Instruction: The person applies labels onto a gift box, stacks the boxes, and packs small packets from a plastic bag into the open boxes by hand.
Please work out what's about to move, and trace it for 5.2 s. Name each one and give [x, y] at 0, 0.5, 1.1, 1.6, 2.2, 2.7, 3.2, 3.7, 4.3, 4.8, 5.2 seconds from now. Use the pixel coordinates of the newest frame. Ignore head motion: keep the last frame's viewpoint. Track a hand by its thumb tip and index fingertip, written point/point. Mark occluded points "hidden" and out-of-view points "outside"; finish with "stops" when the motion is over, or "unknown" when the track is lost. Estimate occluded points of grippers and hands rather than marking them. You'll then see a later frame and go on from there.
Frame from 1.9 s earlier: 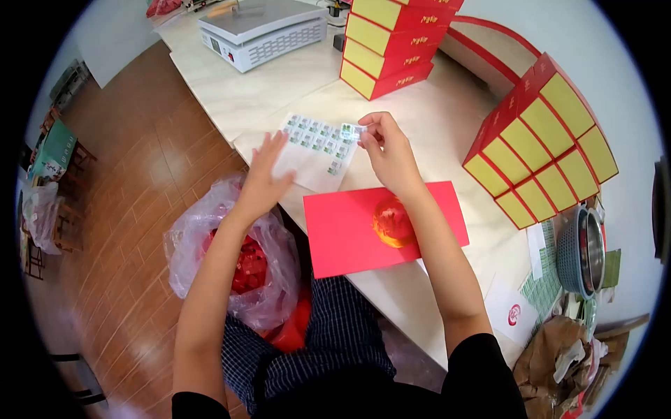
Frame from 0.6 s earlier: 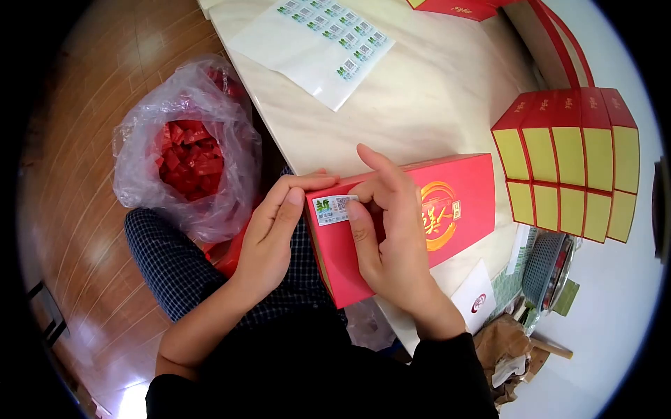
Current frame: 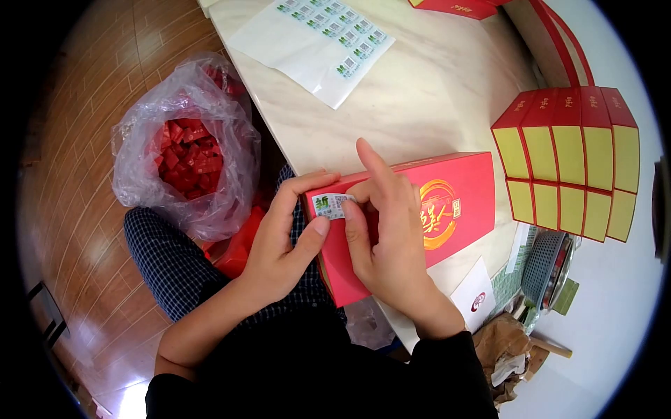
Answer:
red gift box with yellow ends: [411, 221] [409, 224] [401, 228] [418, 262] [462, 228] [472, 217] [471, 209] [469, 206] [469, 207] [467, 205] [452, 199]
white QR code label: [332, 206] [334, 202] [350, 189] [350, 189] hidden hidden hidden hidden hidden hidden hidden
green label: hidden hidden hidden hidden hidden hidden hidden [523, 250] [524, 248] [527, 262] [565, 267]
left hand: [325, 219]/[328, 179] [324, 221]/[331, 183] [317, 166]/[332, 177] [249, 262]/[303, 224] [358, 287]/[372, 243] [376, 261]/[392, 223] [375, 251]/[389, 221] [373, 250]/[385, 221] [374, 249]/[387, 222] [371, 246]/[387, 222] [359, 232]/[369, 191]
right hand: [352, 205]/[363, 142] [370, 191]/[379, 142] [413, 222]/[417, 203] [371, 292]/[444, 302] [490, 236]/[493, 231] [516, 244]/[526, 249] [520, 245]/[524, 248] [519, 247]/[524, 248] [524, 250]/[530, 250] [532, 267]/[535, 266] [580, 263]/[582, 259]

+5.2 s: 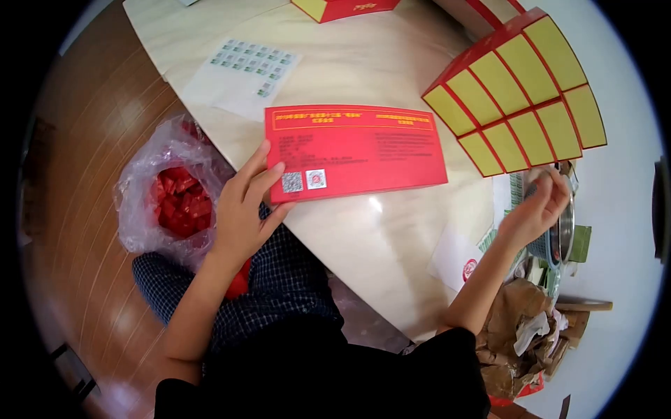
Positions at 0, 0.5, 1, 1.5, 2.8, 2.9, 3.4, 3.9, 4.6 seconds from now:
red gift box with yellow ends: [354, 152] [352, 148] [354, 149] [356, 149] [357, 148] [357, 148] [348, 154] [358, 151] [361, 221]
green label: [532, 188] [344, 178] [347, 177] [344, 177] [345, 178] [345, 178] [337, 179] stops
left hand: [291, 206]/[280, 166] [306, 213]/[313, 185] unknown
right hand: [548, 177]/[549, 171] [353, 168]/[362, 166] [348, 169]/[364, 166] [345, 170]/[362, 165] [347, 171]/[362, 168] [349, 169]/[366, 167] [413, 126]/[412, 135] [454, 152]/[446, 157] [361, 287]/[373, 248]

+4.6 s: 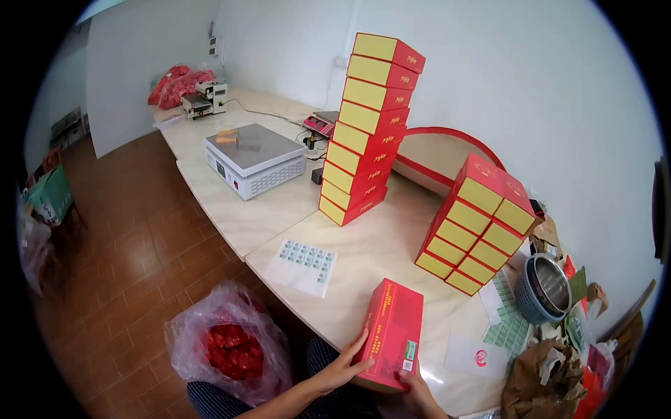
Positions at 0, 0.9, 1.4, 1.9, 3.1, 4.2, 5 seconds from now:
red gift box with yellow ends: [391, 335] [398, 17] [387, 25] [390, 38] hidden hidden hidden
red gift box with yellow ends: [480, 183] [480, 183] [480, 183] [480, 183] [394, 242] [384, 319] [378, 302]
left hand: [373, 358]/[366, 331] [355, 322]/[357, 302] [353, 319]/[356, 301] [354, 319]/[357, 301] [314, 296]/[312, 285] [340, 288]/[345, 279] [344, 313]/[350, 296]
right hand: [399, 371]/[402, 355] [411, 16]/[424, 31] [388, 29]/[414, 21] [459, 94]/[467, 95] [411, 284]/[423, 228] [421, 324]/[423, 311] [422, 325]/[423, 310]

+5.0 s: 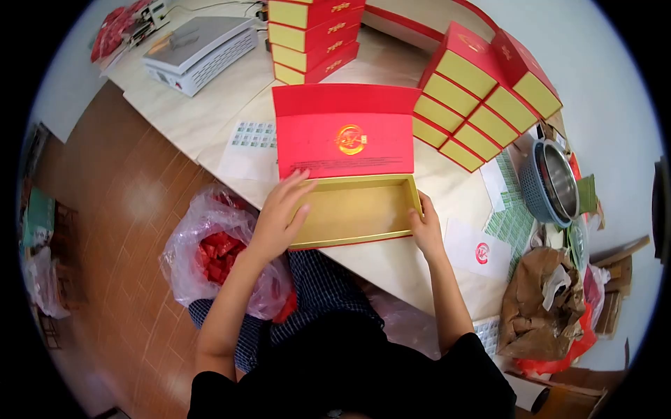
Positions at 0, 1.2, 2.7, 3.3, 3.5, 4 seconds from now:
red gift box with yellow ends: [350, 183] [328, 183] stops
left hand: [304, 207]/[309, 183] [221, 322]/[206, 316] [176, 264]/[181, 259] [184, 265]/[194, 259] [181, 282]/[194, 270] [200, 284]/[206, 279]
right hand: [411, 210]/[412, 191] [163, 318]/[162, 320] [250, 273]/[245, 271] [208, 261]/[209, 258] [204, 264]/[207, 261] [208, 270]/[210, 265]

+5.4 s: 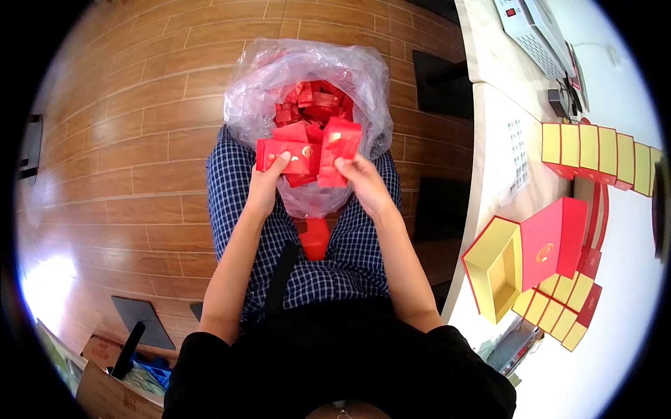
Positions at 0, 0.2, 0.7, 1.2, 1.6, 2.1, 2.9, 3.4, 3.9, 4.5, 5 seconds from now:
bunch of small red packets: [311, 153] [316, 161] [346, 172] [360, 191] [352, 192] [359, 202] [340, 196] [327, 189] [338, 187] [345, 226] [325, 267]
left hand: [286, 152]/[286, 148] [307, 162]/[298, 152] [330, 184]/[318, 162] [353, 234]/[345, 171] [338, 210]/[327, 168] [356, 220]/[341, 188] [338, 204]/[335, 186] [332, 213]/[309, 178] [311, 192]/[311, 164] [354, 230]/[341, 194] [329, 266]/[298, 218]
right hand: [338, 159]/[330, 152] [328, 174]/[319, 165] [357, 178]/[349, 165] [382, 174]/[362, 163] [372, 182]/[353, 176] [373, 184]/[363, 174] [348, 203]/[362, 192] [344, 201]/[353, 194] [368, 198]/[366, 189] [360, 186]/[359, 195] [328, 242]/[324, 216]

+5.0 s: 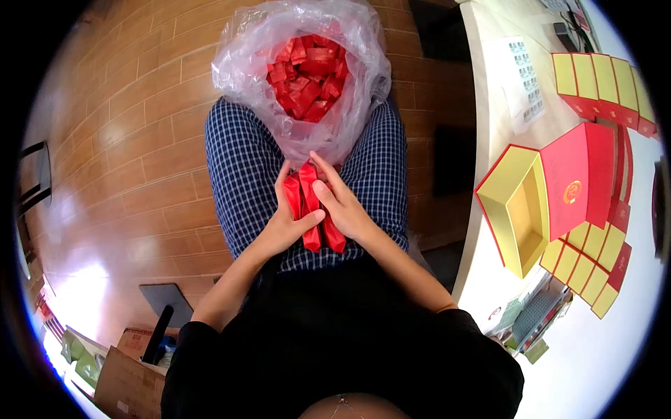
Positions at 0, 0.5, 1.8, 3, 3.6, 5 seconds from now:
bunch of small red packets: [313, 209] [337, 218] [540, 215] [534, 184] [528, 160] hidden
left hand: [320, 210]/[286, 163] [341, 198]/[333, 177] [559, 190]/[544, 172] [520, 199]/[522, 156] [320, 67]/[329, 63] [255, 41]/[264, 39]
right hand: [315, 182]/[312, 156] [344, 200]/[342, 179] [556, 194]/[544, 183] [543, 173]/[539, 172] [387, 78]/[387, 72] [325, 132]/[310, 127]

